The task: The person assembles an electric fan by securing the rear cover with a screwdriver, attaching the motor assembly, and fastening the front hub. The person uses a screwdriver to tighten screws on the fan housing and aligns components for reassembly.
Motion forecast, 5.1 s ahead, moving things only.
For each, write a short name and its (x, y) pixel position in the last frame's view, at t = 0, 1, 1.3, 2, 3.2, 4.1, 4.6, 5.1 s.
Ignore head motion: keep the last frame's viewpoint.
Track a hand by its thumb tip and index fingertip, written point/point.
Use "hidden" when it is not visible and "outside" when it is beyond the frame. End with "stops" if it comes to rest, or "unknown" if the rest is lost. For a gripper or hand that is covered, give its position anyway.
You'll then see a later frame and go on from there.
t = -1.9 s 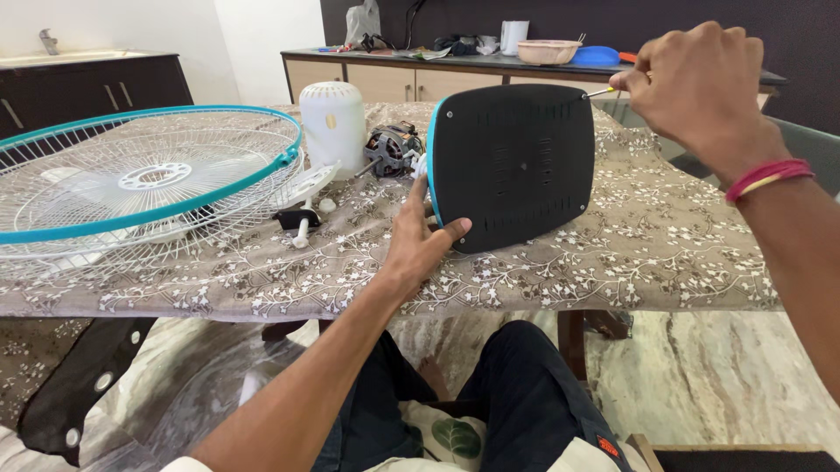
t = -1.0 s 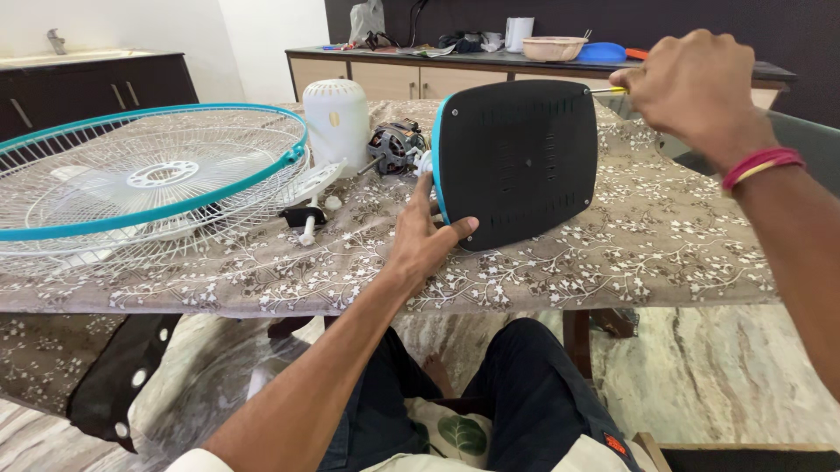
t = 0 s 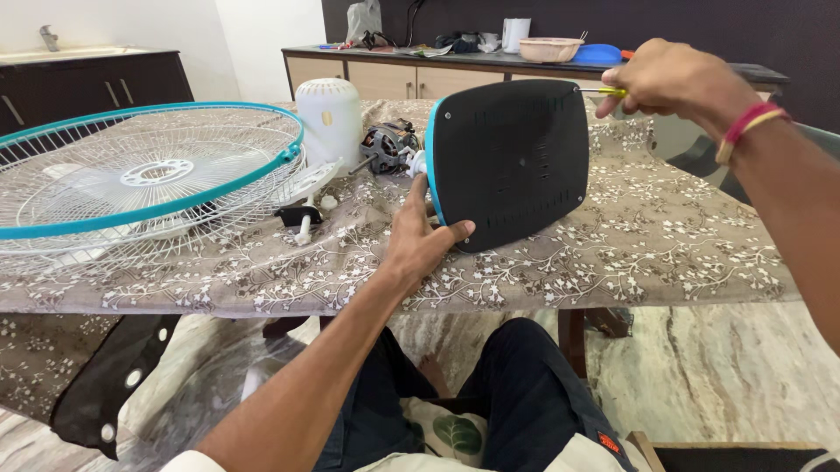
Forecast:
teal fan base with stand: (507, 164) (508, 160) (512, 159) (607, 152) (600, 149) stops
yellow screwdriver: (613, 92) (609, 86) (627, 115) (680, 121) (487, 263) stops
left hand: (470, 228)/(437, 174) (471, 231)/(429, 166) (477, 230)/(438, 172) (616, 272)/(620, 193) (334, 213)/(331, 213) (289, 221)/(289, 221) (289, 222)/(292, 223) (291, 203)/(294, 203)
right hand: (607, 76)/(612, 107) (604, 81)/(620, 95) (598, 92)/(594, 123) (609, 168)/(661, 122) (523, 167)/(527, 170) (481, 198)/(484, 201) stops

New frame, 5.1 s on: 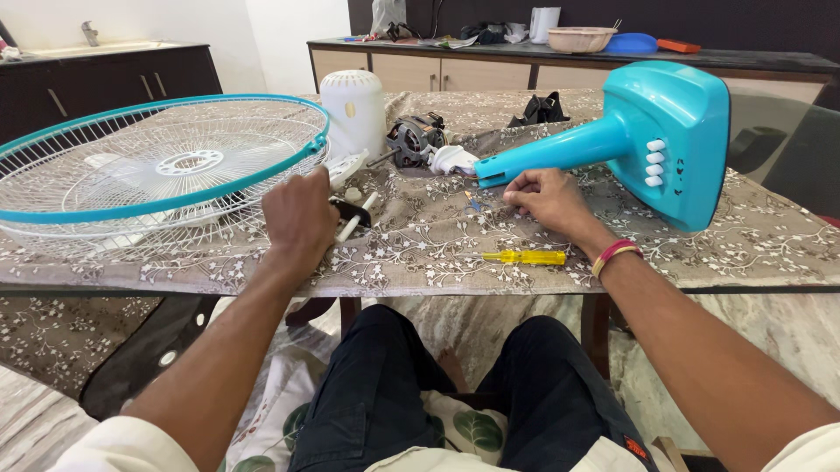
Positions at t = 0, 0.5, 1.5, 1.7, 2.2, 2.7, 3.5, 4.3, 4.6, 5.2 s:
small metal bolt: hidden (435, 176) (445, 183) (445, 185) (445, 183) (447, 183) (445, 187) (441, 192) (440, 189) (426, 192)
left hand: (317, 195)/(320, 195) (433, 176)/(435, 159) (445, 183)/(440, 198) (441, 186)/(436, 199) (438, 187)/(433, 201) (437, 187)/(431, 202) (436, 188)/(430, 201) (436, 188)/(431, 203) (427, 179)/(429, 204) (417, 191)/(419, 186)
right hand: (507, 197)/(509, 196) (467, 173)/(450, 184) (466, 172)/(453, 184) (486, 148)/(462, 162) (464, 181)/(447, 182) (468, 176)/(457, 179) (458, 193)/(455, 185) (449, 194)/(444, 191) (451, 189)/(446, 183) (441, 209)/(443, 193)

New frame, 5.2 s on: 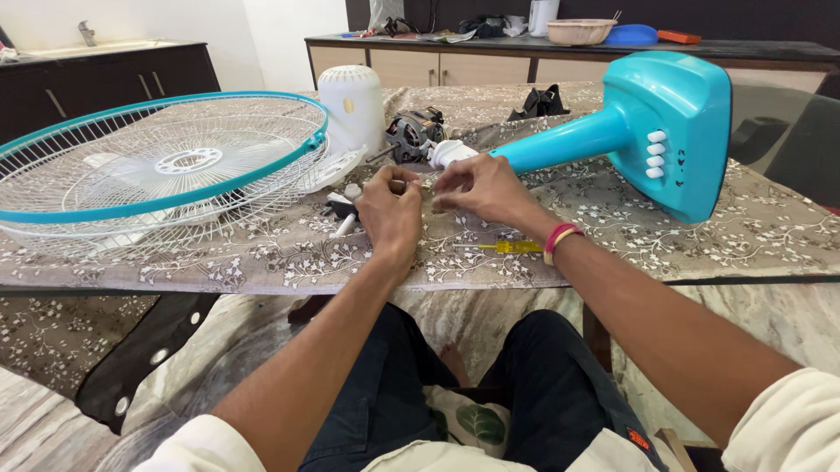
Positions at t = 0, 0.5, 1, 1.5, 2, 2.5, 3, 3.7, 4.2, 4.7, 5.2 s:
teal fan base with stand: (637, 131) (637, 131) (637, 131) (637, 131) (613, 115) (609, 111) (629, 107) (675, 122) (642, 126) (648, 129) (649, 129)
metal fan motor with white bracket: (416, 135) (416, 135) (416, 135) (416, 135) (392, 118) (370, 115) (373, 123) (423, 143) (432, 145) (443, 142) (448, 146)
small metal bolt: (423, 186) (440, 184) hidden hidden hidden hidden hidden hidden hidden hidden hidden
left hand: (414, 185)/(415, 181) (431, 175)/(430, 177) (412, 178)/(424, 170) (426, 176)/(432, 170) (420, 167)/(430, 119) (421, 149)/(407, 119) (428, 140)/(404, 134) (456, 161)/(444, 139) (474, 163)/(459, 150) (468, 176)/(477, 169) (409, 168)/(412, 157)
right hand: (438, 204)/(440, 188) (453, 194)/(452, 186) (507, 173)/(508, 178) (528, 158)/(530, 164) (536, 118)/(531, 130) (539, 104)/(532, 120) (554, 97)/(548, 105) (598, 105)/(580, 126) (582, 114)/(578, 151) (567, 142)/(560, 172) (471, 184)/(468, 178)

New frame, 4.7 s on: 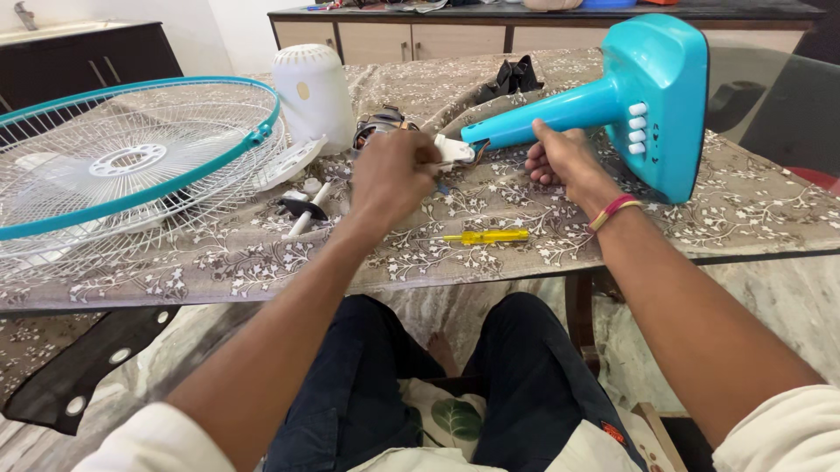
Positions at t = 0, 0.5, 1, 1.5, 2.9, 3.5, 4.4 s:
metal fan motor with white bracket: (386, 134) (387, 140) (387, 140) (387, 140) hidden (372, 145) (386, 159)
white round perforated motor cover: (289, 163) (289, 163) (289, 163) (289, 163) (338, 149) (304, 136) (382, 111)
left hand: (430, 167)/(440, 158) (364, 161)/(367, 148) (435, 182)/(431, 174) (403, 153)/(398, 153) (316, 107)/(333, 95) (291, 117)/(293, 92) (381, 81)/(387, 63)
right hand: (539, 121)/(534, 155) (434, 175)/(431, 168) (490, 167)/(492, 159) (487, 159)/(492, 152) (413, 177)/(404, 142) (386, 135)/(380, 131) (416, 132)/(410, 118)

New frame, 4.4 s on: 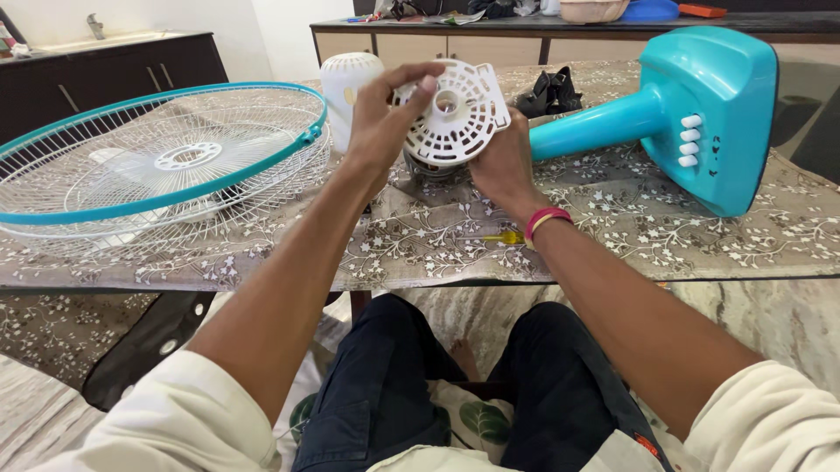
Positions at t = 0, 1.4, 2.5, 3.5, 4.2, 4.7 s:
metal fan motor with white bracket: (440, 160) (430, 152) (421, 153) (435, 160) (437, 161) (422, 160)
white round perforated motor cover: (449, 113) (437, 116) (426, 123) (428, 126) (435, 125) (423, 130)
left hand: (434, 87)/(439, 70) (453, 164)/(389, 111) (450, 157)/(379, 105) (441, 189)/(388, 134) (433, 193)/(394, 140) (442, 154)/(390, 96)
right hand: (461, 136)/(457, 123) (487, 128)/(468, 49) (430, 134)/(435, 103) (337, 202)/(327, 192) (323, 202)/(321, 203) (425, 111)/(419, 104)

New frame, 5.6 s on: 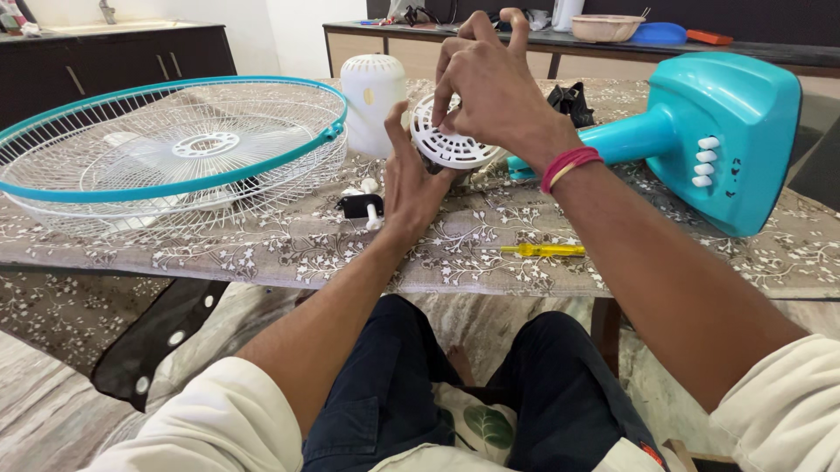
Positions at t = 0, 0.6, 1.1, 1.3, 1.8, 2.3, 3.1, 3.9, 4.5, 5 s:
yellow screwdriver: (539, 250) (539, 250) (539, 250) (539, 250) (539, 250) (539, 250) (539, 250) (539, 250) (539, 250) (527, 230)
left hand: (466, 163)/(405, 102) (468, 169)/(424, 103) (467, 167)/(423, 119) (466, 168)/(426, 114) (466, 166)/(426, 125) (471, 167)/(425, 119) (466, 166)/(425, 119) (467, 167)/(424, 120) (466, 167)/(436, 114) (465, 168)/(435, 118)
right hand: (454, 130)/(441, 122) (452, 125)/(446, 119) (452, 130)/(445, 122) (446, 126)/(441, 117) (446, 131)/(441, 122) (451, 125)/(440, 120) (447, 123)/(440, 121) (441, 129)/(443, 121) (525, 75)/(522, 83) (545, 234)/(548, 239)

